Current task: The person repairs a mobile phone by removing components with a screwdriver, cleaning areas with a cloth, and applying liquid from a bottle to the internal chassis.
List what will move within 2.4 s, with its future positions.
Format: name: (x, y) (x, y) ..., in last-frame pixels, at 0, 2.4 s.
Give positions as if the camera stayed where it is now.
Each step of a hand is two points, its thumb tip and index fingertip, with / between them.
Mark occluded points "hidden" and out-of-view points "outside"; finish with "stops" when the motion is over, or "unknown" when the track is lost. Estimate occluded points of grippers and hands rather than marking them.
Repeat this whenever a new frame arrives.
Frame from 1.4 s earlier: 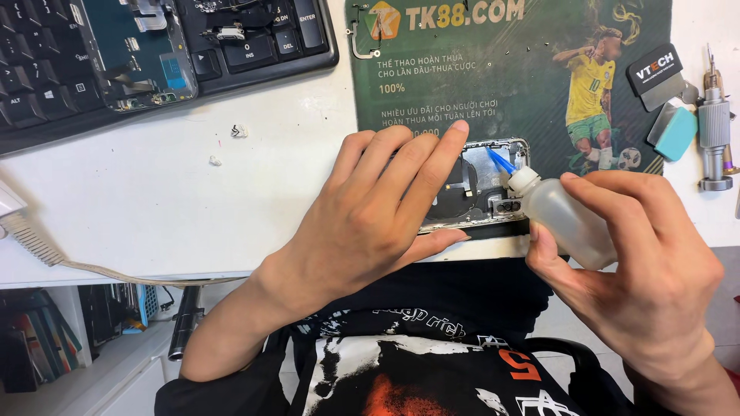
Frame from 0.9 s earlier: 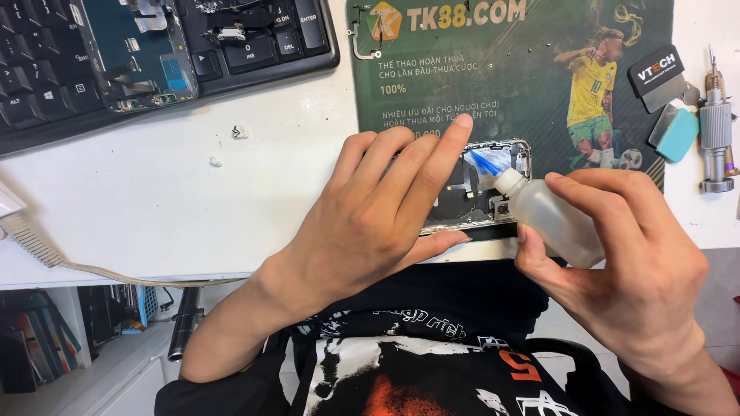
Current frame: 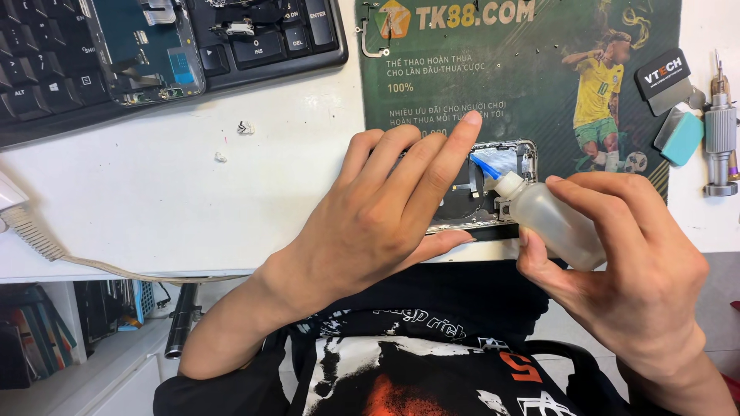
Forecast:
right hand: (519, 219)/(552, 185) (711, 165)/(718, 141)

